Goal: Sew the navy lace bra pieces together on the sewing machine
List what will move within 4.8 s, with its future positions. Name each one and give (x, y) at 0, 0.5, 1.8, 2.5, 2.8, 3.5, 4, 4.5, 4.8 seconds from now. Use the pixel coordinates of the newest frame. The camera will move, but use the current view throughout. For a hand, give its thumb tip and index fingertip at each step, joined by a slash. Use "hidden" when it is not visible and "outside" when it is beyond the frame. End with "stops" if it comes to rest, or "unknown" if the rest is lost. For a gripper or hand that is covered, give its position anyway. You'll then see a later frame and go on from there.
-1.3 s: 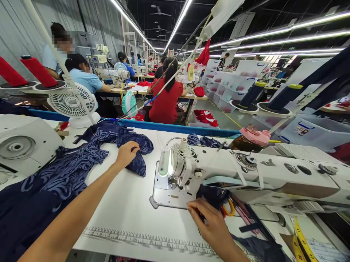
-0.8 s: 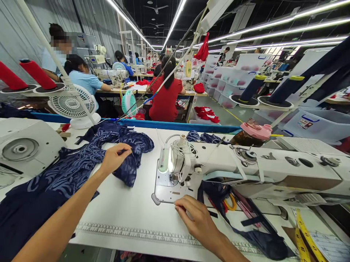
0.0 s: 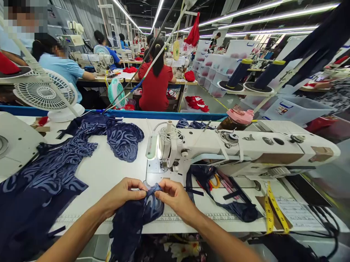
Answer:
navy lace bra cups: (139, 211) (146, 212) (135, 214) (143, 198) (144, 200) (144, 196) (145, 193) (146, 191) (146, 190)
left hand: (149, 193)/(147, 195) (155, 197)/(154, 201) (137, 198)/(140, 197) (156, 170)/(156, 173) (156, 171)/(155, 175) (157, 168)/(156, 169) (157, 167)/(153, 169) (157, 165)/(155, 163) (157, 164)/(155, 163)
right hand: (154, 191)/(158, 194) (160, 192)/(162, 194) (142, 195)/(145, 198) (165, 176)/(164, 174) (164, 180)/(162, 175) (162, 180)/(162, 171) (164, 177)/(162, 170) (164, 176)/(162, 170) (168, 173)/(166, 171)

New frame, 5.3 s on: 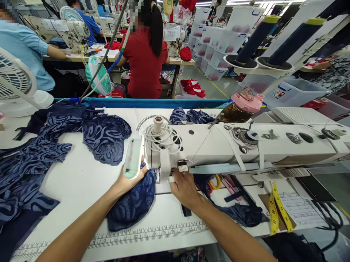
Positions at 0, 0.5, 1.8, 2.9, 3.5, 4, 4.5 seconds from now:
navy lace bra cups: (133, 202) (132, 205) (123, 226) (151, 233) (106, 163) (105, 153) (105, 153)
navy lace bra band: (219, 206) (219, 206) (219, 206) (219, 206) (219, 206) (221, 202) (203, 201)
left hand: (147, 168)/(144, 165) (149, 168)/(147, 164) (132, 183)/(130, 188) (152, 218)/(151, 217) (83, 148)/(87, 144) (163, 214)/(164, 207) (169, 238)/(166, 204)
right hand: (174, 172)/(168, 173) (173, 172)/(166, 172) (157, 195)/(153, 196) (168, 212)/(166, 217) (151, 219)/(142, 209) (205, 180)/(198, 176) (175, 228)/(161, 229)

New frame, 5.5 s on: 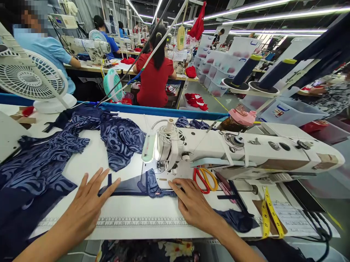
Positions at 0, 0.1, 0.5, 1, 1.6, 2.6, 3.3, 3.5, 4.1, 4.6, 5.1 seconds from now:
navy lace bra cups: (121, 147) (121, 147) (121, 147) (121, 147) (121, 147) (118, 153) (131, 196) (130, 199) (127, 192) (120, 192) (117, 200)
navy lace bra band: (183, 194) (187, 192) (188, 199) (181, 195) (181, 192) (183, 187) (183, 187) (183, 187) (183, 187) (187, 186) (187, 189)
left hand: (94, 199)/(121, 181) (122, 200)/(140, 188) (149, 188)/(158, 177) (149, 187)/(158, 177) (153, 186)/(161, 174) (109, 150)/(117, 148) (81, 156)/(87, 154) (120, 175)/(134, 165) (142, 181)/(144, 186) (150, 165)/(150, 169) (153, 177)/(151, 178)
right hand: (183, 196)/(169, 184) (171, 198)/(161, 188) (166, 184)/(161, 182) (168, 175)/(163, 175) (178, 172)/(172, 173) (108, 167)/(114, 152) (150, 194)/(145, 187) (152, 199)/(146, 187) (150, 200)/(150, 199) (159, 188)/(154, 186) (160, 189)/(159, 189)

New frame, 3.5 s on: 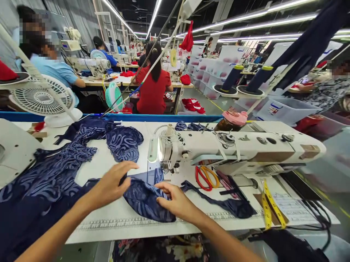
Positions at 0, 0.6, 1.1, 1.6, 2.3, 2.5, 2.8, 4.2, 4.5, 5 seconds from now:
navy lace bra cups: (139, 198) (137, 191) (130, 192) (128, 199) (128, 197) (128, 198) (128, 197) (126, 189) stops
navy lace bra band: (187, 186) (187, 186) (190, 184) (190, 187) (192, 191) stops
left hand: (129, 176)/(141, 167) (149, 180)/(152, 185) (155, 167)/(155, 171) (158, 177)/(156, 179) (155, 175)/(155, 176) (155, 176)/(156, 178) (156, 176)/(155, 178) (157, 178)/(165, 174) stops
right hand: (159, 197)/(153, 186) (158, 198)/(158, 197) (165, 186)/(160, 185) (166, 188)/(165, 189) (165, 195)/(161, 177) (165, 195)/(162, 176) (165, 192)/(163, 178) (173, 176)/(171, 178) (176, 176)/(174, 180) (177, 174)/(173, 170)

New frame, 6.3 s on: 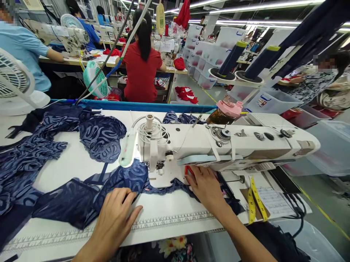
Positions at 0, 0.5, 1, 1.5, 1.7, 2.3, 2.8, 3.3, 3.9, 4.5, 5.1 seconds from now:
navy lace bra cups: (98, 195) (98, 196) (101, 191) (101, 191) (99, 189) (99, 187) (99, 187) (95, 175) (97, 178) (98, 179) (103, 181)
navy lace bra band: (176, 184) (176, 190) (178, 184) (176, 183) (177, 181) (177, 181) (173, 176) (165, 203) (159, 205) (156, 202) (155, 205)
left hand: (137, 204)/(136, 197) (123, 194)/(138, 188) (139, 185)/(145, 184) (137, 189)/(148, 183) (136, 180)/(147, 175) (137, 177)/(146, 173) (135, 173)/(146, 171) (133, 173)/(146, 171) (138, 176)/(146, 176) (139, 175)/(145, 174) (136, 180)/(145, 177)
right hand: (189, 173)/(191, 168) (172, 185)/(160, 181) (152, 198)/(150, 193) (153, 196)/(150, 192) (151, 194)/(148, 183) (149, 197)/(148, 179) (179, 193)/(176, 183) (171, 234)/(158, 231) (159, 191)/(146, 187) (161, 190)/(146, 182) (162, 193)/(147, 188)

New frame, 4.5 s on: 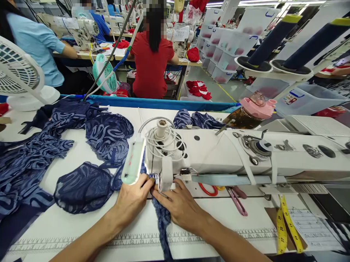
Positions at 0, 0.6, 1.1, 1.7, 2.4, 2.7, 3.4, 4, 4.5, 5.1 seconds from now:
navy lace bra cups: (101, 186) (106, 188) (106, 188) (106, 182) (109, 184) (110, 184) (110, 181) (108, 182) (105, 182) (110, 182)
navy lace bra band: (163, 218) (162, 221) (162, 219) (158, 207) (156, 212) (156, 210) (154, 211) (152, 209) (147, 205) (146, 207)
left hand: (145, 183)/(151, 182) (142, 190)/(152, 186) (145, 193)/(155, 189) (144, 181)/(152, 178) (145, 189)/(153, 184) (145, 188)/(151, 184) (140, 187)/(153, 183) (142, 190)/(155, 183) (136, 184)/(148, 179) (147, 186)/(154, 182)
right hand: (169, 202)/(153, 192) (170, 205)/(153, 199) (170, 205)/(154, 199) (172, 199)/(153, 186) (170, 203)/(153, 195) (170, 204)/(153, 194) (167, 209)/(152, 197) (166, 213)/(152, 197) (170, 202)/(152, 188) (167, 206)/(153, 194)

